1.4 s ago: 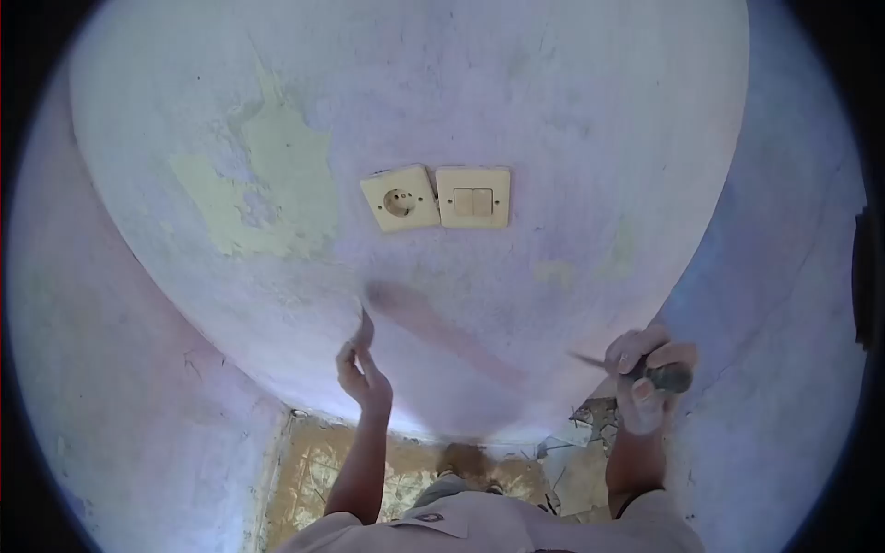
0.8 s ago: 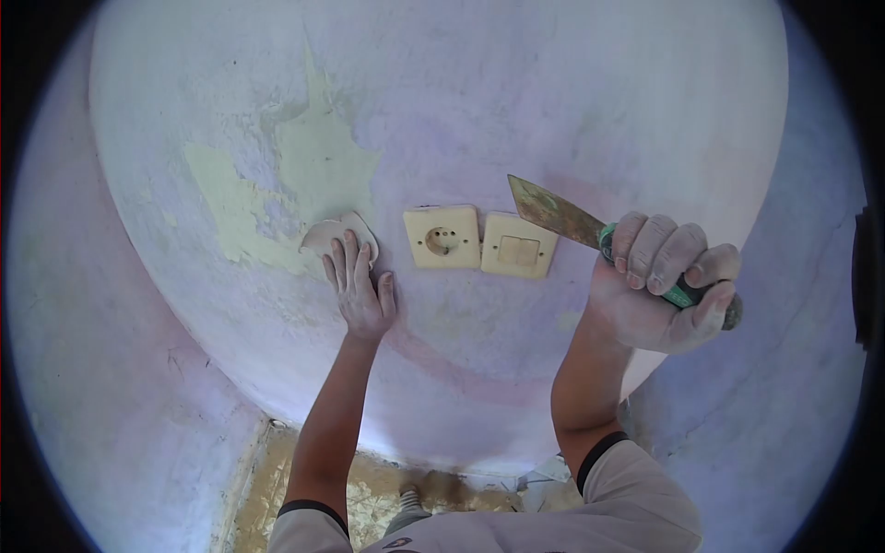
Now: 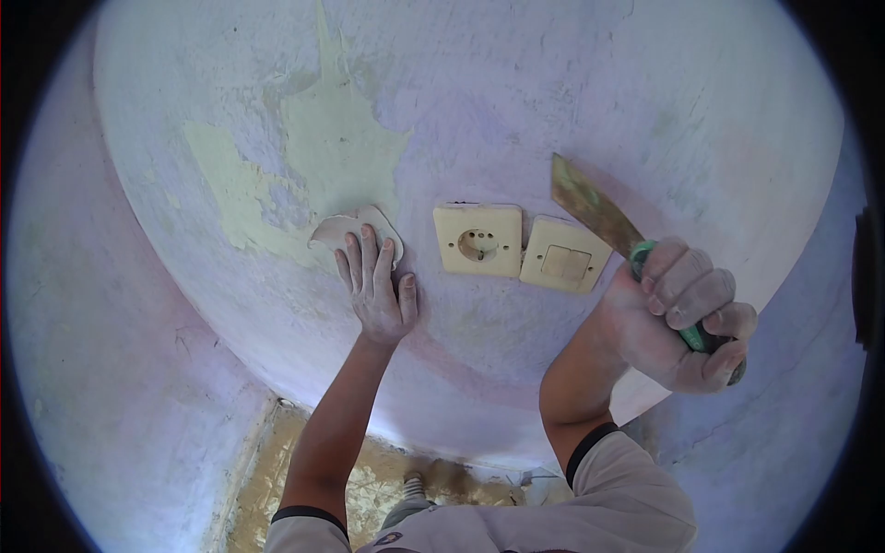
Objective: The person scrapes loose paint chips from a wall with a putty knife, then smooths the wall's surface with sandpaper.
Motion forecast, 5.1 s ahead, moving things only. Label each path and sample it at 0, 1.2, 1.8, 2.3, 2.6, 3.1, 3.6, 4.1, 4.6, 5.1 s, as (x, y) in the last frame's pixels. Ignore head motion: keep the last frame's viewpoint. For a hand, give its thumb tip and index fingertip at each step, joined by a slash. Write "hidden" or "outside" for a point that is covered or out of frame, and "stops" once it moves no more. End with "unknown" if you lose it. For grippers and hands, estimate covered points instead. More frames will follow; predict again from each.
putty knife with green and black handle: (639, 253) (566, 212) (632, 374) (557, 492) (599, 503) (610, 509) (595, 485) (613, 435) (620, 413) (625, 413)
piece of sandpaper: hidden (357, 235) (360, 235) (347, 220) (700, 216) (502, 391) (396, 320) (397, 319) stops
right hand: (737, 360)/(715, 321) (714, 301)/(659, 271) (675, 441)/(667, 354) (544, 500)/(555, 488) (615, 506)/(624, 495) (594, 549)/(601, 518) (593, 483)/(593, 474) (615, 426)/(605, 437) (618, 407)/(609, 420) (622, 406)/(610, 419)

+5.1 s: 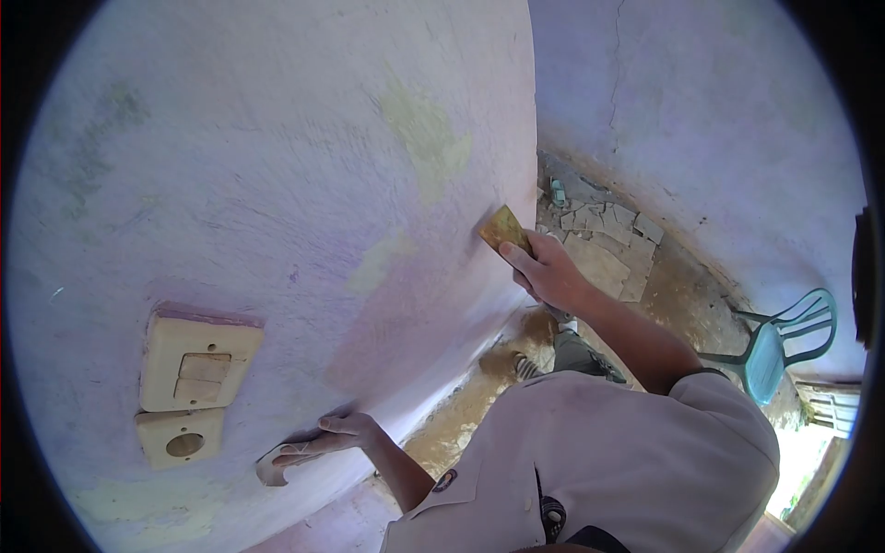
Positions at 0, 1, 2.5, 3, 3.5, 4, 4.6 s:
putty knife with green and black handle: (517, 246) (520, 247) (517, 249) (504, 230) (510, 350) (596, 264) (649, 156)
piece of sandpaper: (278, 463) (276, 464) (276, 463) (277, 463) (278, 463) (325, 404) (173, 8)
right hand: (505, 248)/(512, 266) (504, 245)/(518, 264) (498, 241)/(513, 260) (490, 229)/(503, 250) (541, 372)/(526, 360) (619, 260)/(607, 236) (641, 178)/(636, 171)

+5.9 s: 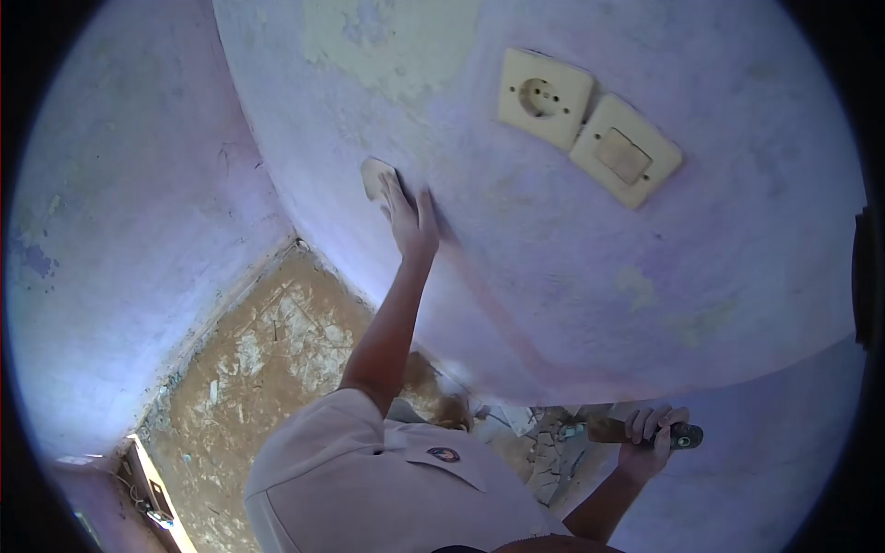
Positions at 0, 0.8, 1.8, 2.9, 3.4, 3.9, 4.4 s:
putty knife with green and black handle: (633, 433) (508, 371) (454, 347) (476, 351) (482, 355) (515, 358) (647, 429)
piece of sandpaper: (379, 181) (388, 147) (435, 176) (400, 132) (396, 131) (470, 219) (494, 229)
left hand: (438, 196)/(389, 175) (439, 186)/(392, 144) (462, 226)/(438, 170) (431, 166)/(398, 121) (428, 153)/(388, 111) (499, 254)/(471, 200) (537, 276)/(493, 221)
right hand: (666, 429)/(664, 424) (520, 359)/(527, 362) (482, 333)/(487, 339) (503, 338)/(509, 346) (511, 339)/(512, 344) (499, 352)/(512, 348) (661, 465)/(683, 457)

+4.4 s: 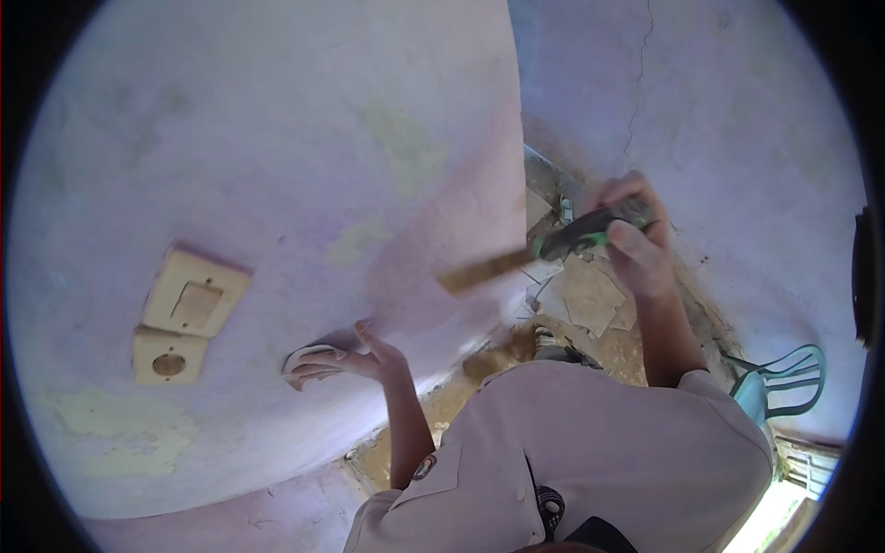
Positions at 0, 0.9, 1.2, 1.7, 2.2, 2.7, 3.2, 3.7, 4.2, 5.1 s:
putty knife with green and black handle: (542, 250) (543, 261) (529, 247) (538, 253) (542, 260) (532, 241) (519, 233) (525, 236) (540, 254) (543, 257)
right hand: (600, 237)/(602, 194) (538, 264)/(541, 271) (524, 249)/(524, 258) (532, 255)/(536, 267) (532, 258)/(542, 272) (524, 244)/(531, 258) (510, 236)/(517, 247) (515, 239)/(523, 255) (530, 255)/(539, 270) (529, 253)/(538, 268)

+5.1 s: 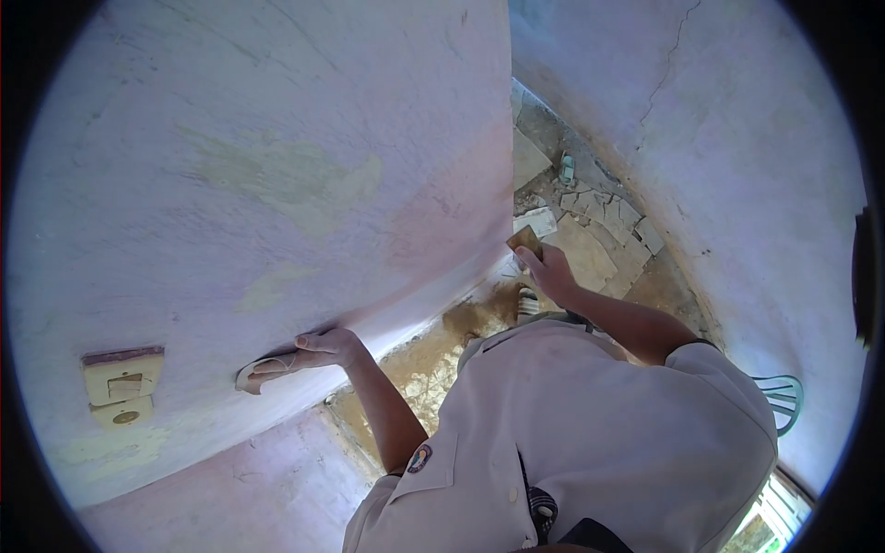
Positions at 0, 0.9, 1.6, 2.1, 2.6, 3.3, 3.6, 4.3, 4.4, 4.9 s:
putty knife with green and black handle: (531, 249) (527, 242) (534, 234) (530, 245) (530, 239) (530, 234) (513, 209) (527, 244) (517, 216) (522, 221)
right hand: (514, 244)/(523, 260) (514, 244)/(518, 258) (522, 231)/(525, 248) (517, 242)/(523, 254) (519, 240)/(523, 250) (518, 234)/(523, 246) (499, 212)/(503, 220) (514, 244)/(519, 253) (503, 223)/(508, 233) (510, 221)/(513, 234)

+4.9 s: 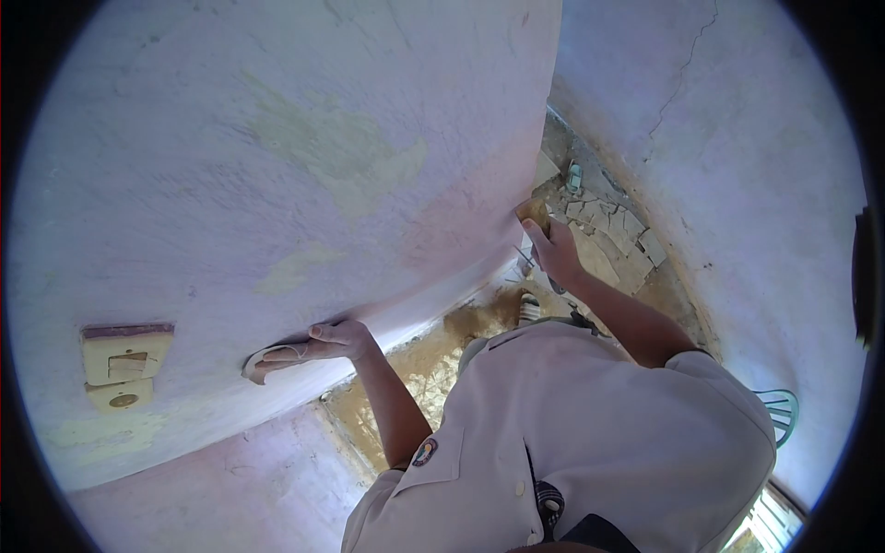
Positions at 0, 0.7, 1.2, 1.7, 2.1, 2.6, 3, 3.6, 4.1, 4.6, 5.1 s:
putty knife with green and black handle: (538, 223) (545, 249) (540, 230) (529, 220) (533, 223) (533, 223) (532, 217) (537, 230) (544, 248) (542, 234) (537, 220)
right hand: (527, 222)/(529, 235) (532, 247)/(539, 259) (528, 240)/(533, 247) (515, 225)/(518, 226) (521, 234)/(523, 240) (522, 225)/(526, 240) (518, 218)/(523, 235) (525, 232)/(529, 245) (532, 248)/(538, 260) (529, 236)/(535, 249) (524, 222)/(529, 239)

